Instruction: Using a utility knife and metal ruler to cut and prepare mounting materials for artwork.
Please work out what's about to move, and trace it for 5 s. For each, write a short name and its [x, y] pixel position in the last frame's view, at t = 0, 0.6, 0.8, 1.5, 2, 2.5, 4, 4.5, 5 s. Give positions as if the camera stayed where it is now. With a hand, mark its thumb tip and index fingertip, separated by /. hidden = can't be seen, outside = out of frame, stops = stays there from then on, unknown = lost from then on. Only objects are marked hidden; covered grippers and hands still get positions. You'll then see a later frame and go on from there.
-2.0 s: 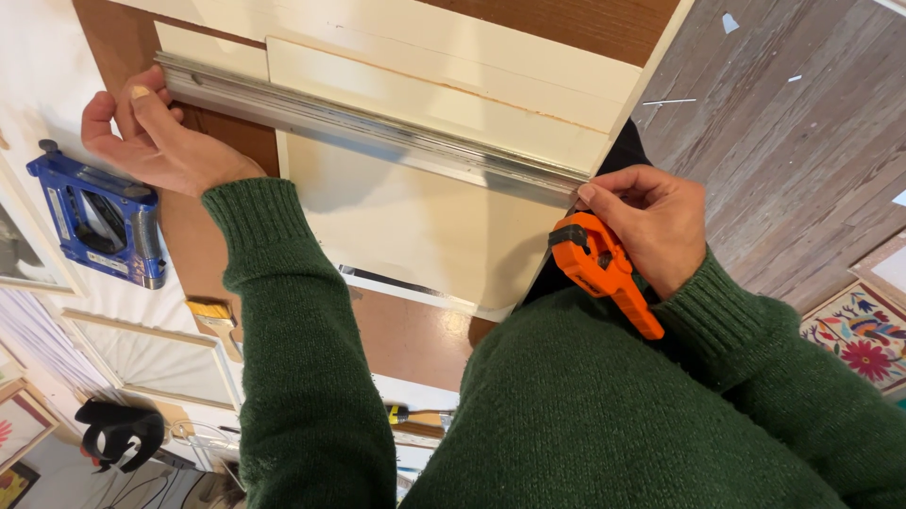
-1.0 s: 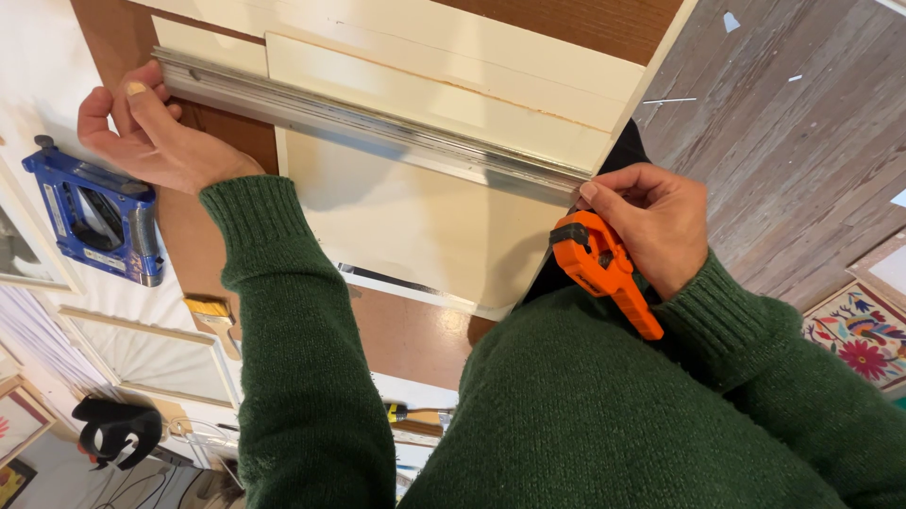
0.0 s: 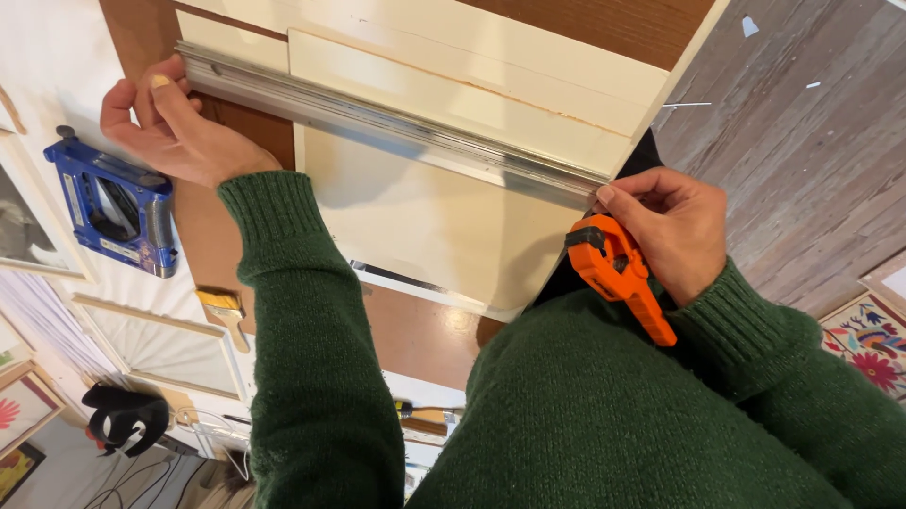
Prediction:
long metal ruler: [392, 124] [394, 126] [393, 125] [392, 128] [392, 128] [395, 128] [387, 165] [438, 276] [416, 293]
orange spring clamp: [619, 274] [620, 274] [620, 274] [621, 276] [620, 279] [623, 279] [649, 281] [678, 338] [658, 357]
left hand: [151, 83]/[135, 82] [147, 85]/[134, 83] [147, 88]/[134, 84] [150, 90]/[140, 86] [152, 89]/[141, 85] [154, 89]/[143, 86] [160, 149]/[133, 131] [251, 257]/[267, 261] [426, 286]/[424, 244]
right hand: [608, 192]/[606, 193] [609, 193]/[607, 193] [609, 192]/[608, 193] [610, 195]/[609, 195] [610, 197]/[609, 199] [613, 199]/[612, 200] [637, 199]/[635, 196] [651, 254]/[640, 236] [625, 282]/[610, 276]

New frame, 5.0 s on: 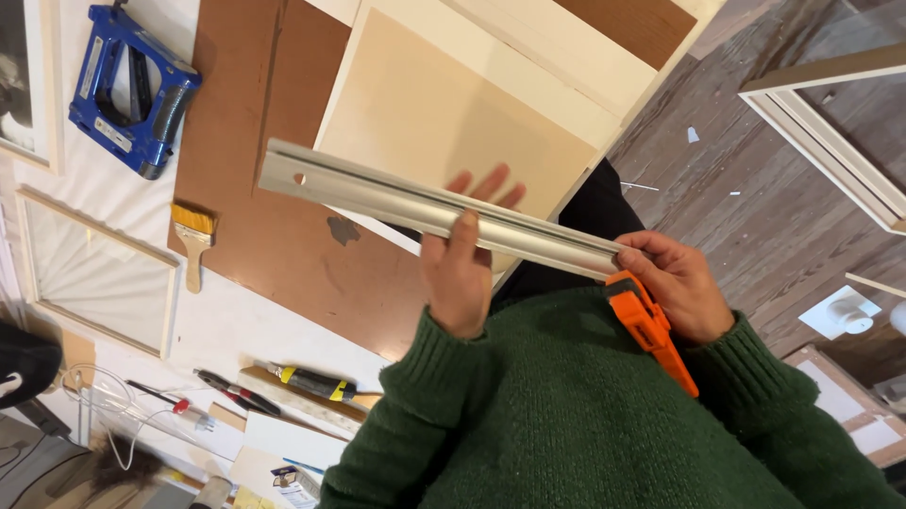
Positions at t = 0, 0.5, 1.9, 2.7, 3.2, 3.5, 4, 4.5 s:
long metal ruler: [442, 213] [364, 255] [349, 278] stops
orange spring clamp: [648, 328] [602, 366] [590, 342] [595, 350] [572, 340] [567, 340] [480, 306] [500, 371]
cream cardboard sheet: [272, 474] [272, 474] [272, 474] [295, 464] [252, 477] outside [266, 312] [242, 361]
left hand: [452, 208]/[453, 171] [265, 254]/[297, 200] [317, 416]/[295, 440] [367, 451]/[363, 460] [317, 471]/[313, 469] [223, 462]/[223, 457] [431, 281]/[399, 273] [331, 312]/[312, 278]
right hand: [628, 253]/[612, 249] [557, 303]/[546, 304] [533, 294]/[547, 307] [535, 293]/[548, 305] [515, 287]/[532, 300] [506, 291]/[521, 294] [400, 259]/[420, 249] [406, 330]/[439, 313]

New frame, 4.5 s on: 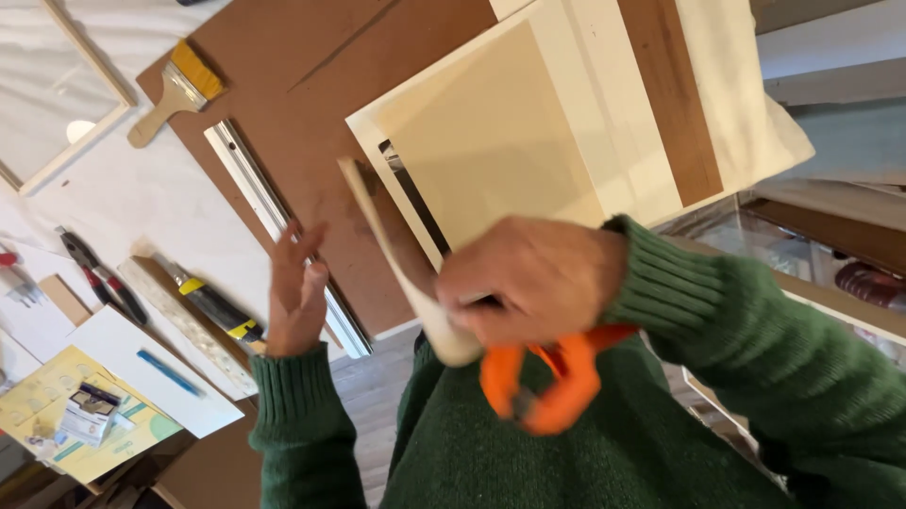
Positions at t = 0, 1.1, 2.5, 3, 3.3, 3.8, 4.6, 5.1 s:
orange spring clamp: [549, 370] [617, 314] [612, 323] stops
cream cardboard sheet: [403, 262] [431, 121] [444, 115] [366, 41] [334, 1] outside outside [351, 1]
left hand: [323, 261]/[285, 218] [371, 170]/[357, 153] [382, 163]/[369, 147] [307, 79]/[292, 61] [279, 23]/[264, 6] [278, 2]/outside [263, 30]/[248, 7] [274, 33]/[265, 18]
right hand: [460, 305]/[491, 301] [578, 240]/[579, 241] [575, 251]/[577, 250] stops

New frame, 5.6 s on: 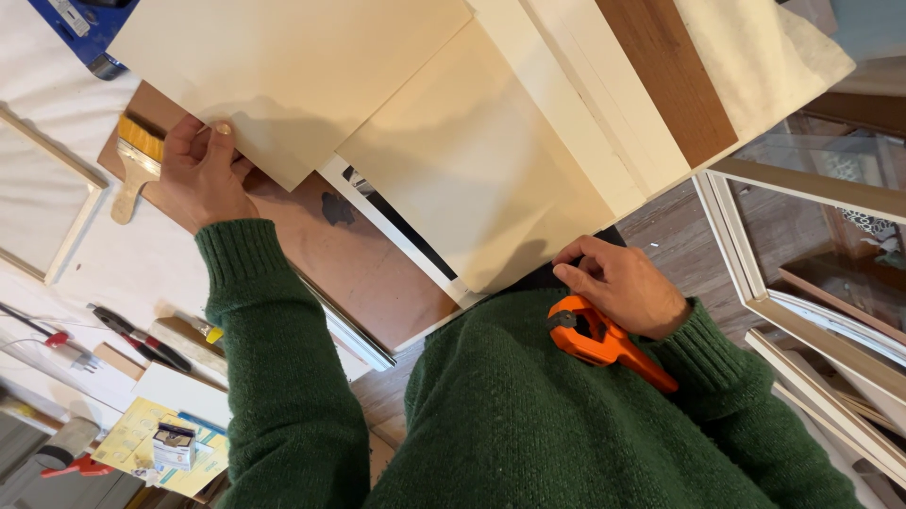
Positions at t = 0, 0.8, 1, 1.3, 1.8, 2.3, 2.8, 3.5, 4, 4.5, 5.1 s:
long metal ruler: [347, 332] [347, 332] [347, 332] [347, 332] [347, 332] [347, 332] [347, 332] [225, 337] [275, 297] [578, 65] [555, 103]
orange spring clamp: [604, 339] [602, 339] [601, 340] [601, 341] [602, 342] [603, 345] [602, 347] [547, 359] [553, 383] [610, 334] [650, 321]
left hand: [220, 124]/[206, 114] [225, 128]/[210, 119] [226, 128]/[211, 118] [227, 129]/[211, 120] [227, 127]/[213, 119] [228, 124]/[214, 118] [232, 226]/[201, 232] [290, 302]/[269, 303] [192, 248]/[248, 219] [386, 113]/[433, 118] [455, 81]/[451, 63]
right hand: [560, 272]/[565, 264] [557, 272]/[561, 264] [556, 273]/[561, 265] [556, 273]/[561, 265] [557, 276]/[561, 267] [559, 278]/[562, 270] [554, 281]/[558, 274] [489, 309]/[498, 295] [483, 337]/[478, 284] [579, 262]/[580, 257] [620, 244]/[613, 254]

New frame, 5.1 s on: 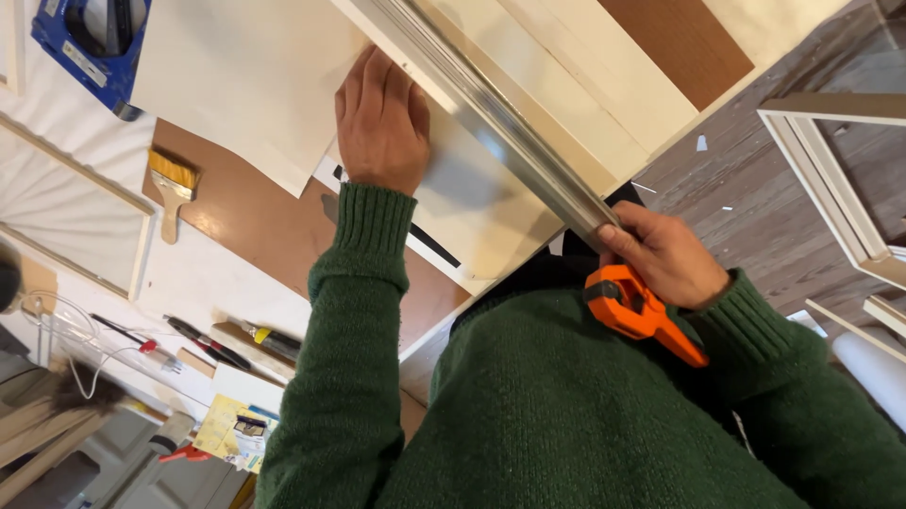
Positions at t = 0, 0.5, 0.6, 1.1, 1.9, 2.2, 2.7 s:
long metal ruler: [478, 105] [486, 105] [486, 104] [487, 108] [489, 107] [497, 108] [486, 87]
orange spring clamp: [638, 312] [639, 293] [637, 292] [637, 291] [622, 288] [642, 292] [629, 277]
left hand: [410, 85]/[403, 68] [409, 83]/[398, 47] [417, 82]/[399, 39] [425, 77]/[395, 27] [428, 69]/[397, 17] stops
right hand: [604, 233]/[601, 243] [605, 217]/[606, 217] [603, 216]/[606, 217] [606, 212]/[609, 211] [605, 207]/[608, 212] [623, 217]/[618, 221] [614, 204]/[609, 210]

